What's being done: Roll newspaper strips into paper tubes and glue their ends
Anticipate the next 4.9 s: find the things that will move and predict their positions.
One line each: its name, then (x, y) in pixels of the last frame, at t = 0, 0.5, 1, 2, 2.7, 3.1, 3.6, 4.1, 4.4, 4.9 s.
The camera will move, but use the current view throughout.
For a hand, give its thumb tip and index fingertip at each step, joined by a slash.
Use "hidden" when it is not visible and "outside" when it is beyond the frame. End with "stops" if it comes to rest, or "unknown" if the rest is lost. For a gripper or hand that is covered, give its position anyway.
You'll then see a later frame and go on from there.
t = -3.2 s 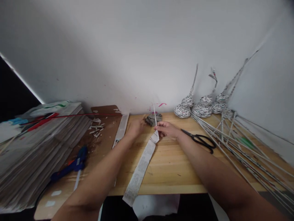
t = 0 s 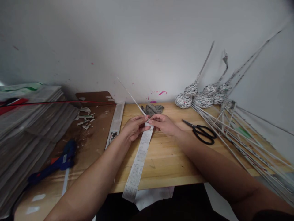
left hand: (148, 118)/(149, 117) (149, 118)/(149, 118) (149, 117)/(148, 118) (149, 116)/(148, 118) (146, 116)/(147, 117) (145, 116)/(145, 118) (148, 115)/(145, 119) stops
right hand: (148, 121)/(151, 122) (150, 119)/(152, 120) (150, 119)/(149, 117) (150, 119)/(147, 115) (150, 122)/(144, 116) (150, 123)/(143, 117) (149, 124)/(141, 119) (147, 122)/(150, 121) (147, 122)/(150, 123) (148, 120)/(148, 124)

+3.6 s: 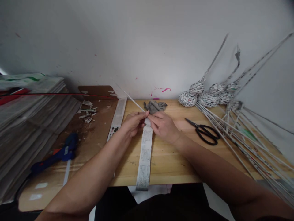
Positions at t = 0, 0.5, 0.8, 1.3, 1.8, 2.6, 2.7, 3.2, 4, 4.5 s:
partly rolled newspaper strip: (147, 128) (148, 127) (150, 127) (148, 127) (147, 128) (147, 132) (147, 132) (155, 134) (156, 135) (150, 127)
left hand: (151, 112)/(147, 116) (150, 111)/(145, 116) (152, 113)/(146, 116) (151, 113)/(146, 116) (153, 114)/(147, 117) (152, 116)/(147, 118) (152, 115)/(147, 117) (163, 126)/(161, 125) (164, 128)/(163, 129) (154, 115)/(152, 116)
right hand: (152, 121)/(144, 116) (150, 118)/(152, 118) (149, 118)/(152, 120) (150, 117)/(150, 121) (148, 120)/(151, 122) (148, 121)/(154, 130) (150, 121)/(157, 129) (157, 120)/(154, 123) (156, 120)/(158, 122) (153, 119)/(153, 121)

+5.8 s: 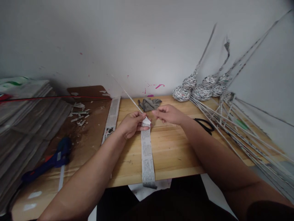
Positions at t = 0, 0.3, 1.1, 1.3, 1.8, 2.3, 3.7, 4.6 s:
partly rolled newspaper strip: (146, 124) (151, 132) (154, 133) (155, 133) (154, 133) (152, 131) (154, 132) (153, 134)
left hand: (147, 115)/(146, 118) (157, 123)/(155, 125) (160, 125)/(160, 127) (161, 126)/(161, 126) (159, 127)/(162, 126) (157, 124)/(158, 125) (159, 127)/(160, 126) (159, 129)/(159, 130)
right hand: (151, 114)/(154, 120) (150, 115)/(145, 119) (150, 115)/(154, 119) (152, 114)/(153, 120) (152, 119)/(154, 122) (150, 108)/(151, 104) (152, 116)/(149, 121) (152, 121)/(155, 124)

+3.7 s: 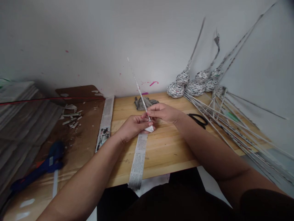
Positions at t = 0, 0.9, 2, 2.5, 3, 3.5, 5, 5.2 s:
right hand: (146, 114)/(144, 119) (147, 119)/(150, 122) (148, 120)/(152, 120) (147, 118)/(151, 119) (147, 117)/(149, 119) (147, 117)/(150, 118) (145, 118)/(148, 118) (148, 119)/(146, 123)

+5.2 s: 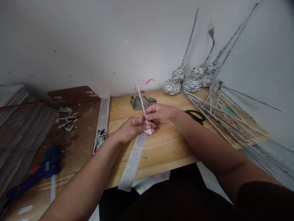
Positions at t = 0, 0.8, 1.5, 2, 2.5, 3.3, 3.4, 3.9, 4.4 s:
left hand: (153, 127)/(155, 126) (153, 128)/(156, 128) (154, 129)/(157, 128) (154, 129)/(157, 128) (154, 131)/(158, 130) stops
right hand: (144, 118)/(142, 122) (143, 119)/(146, 121) (141, 119)/(148, 117) (141, 118)/(146, 119) (145, 121)/(146, 123) (143, 121)/(146, 123) (142, 120)/(147, 121) (145, 122)/(147, 122) (144, 119)/(148, 119)

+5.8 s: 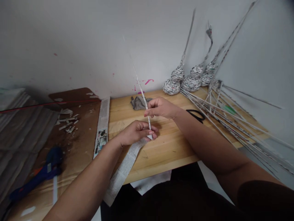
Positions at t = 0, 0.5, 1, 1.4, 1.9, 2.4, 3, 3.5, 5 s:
partly rolled newspaper strip: (150, 136) (150, 137) (149, 136) (146, 128) (142, 122) (139, 120) (141, 120) (141, 120) (137, 120)
left hand: (156, 133)/(159, 132) (156, 133)/(159, 133) (155, 131)/(158, 132) (149, 120)/(151, 121) (137, 108)/(139, 108) (136, 108)/(136, 108) (137, 110)/(137, 108) (139, 111)/(138, 113) (133, 109)/(133, 112)
right hand: (143, 113)/(146, 115) (143, 115)/(145, 117) (141, 112)/(144, 115) (139, 113)/(142, 110) (136, 114)/(137, 112) (136, 113)/(139, 113) (137, 111)/(141, 113) (138, 112)/(139, 111) (138, 115)/(131, 111)

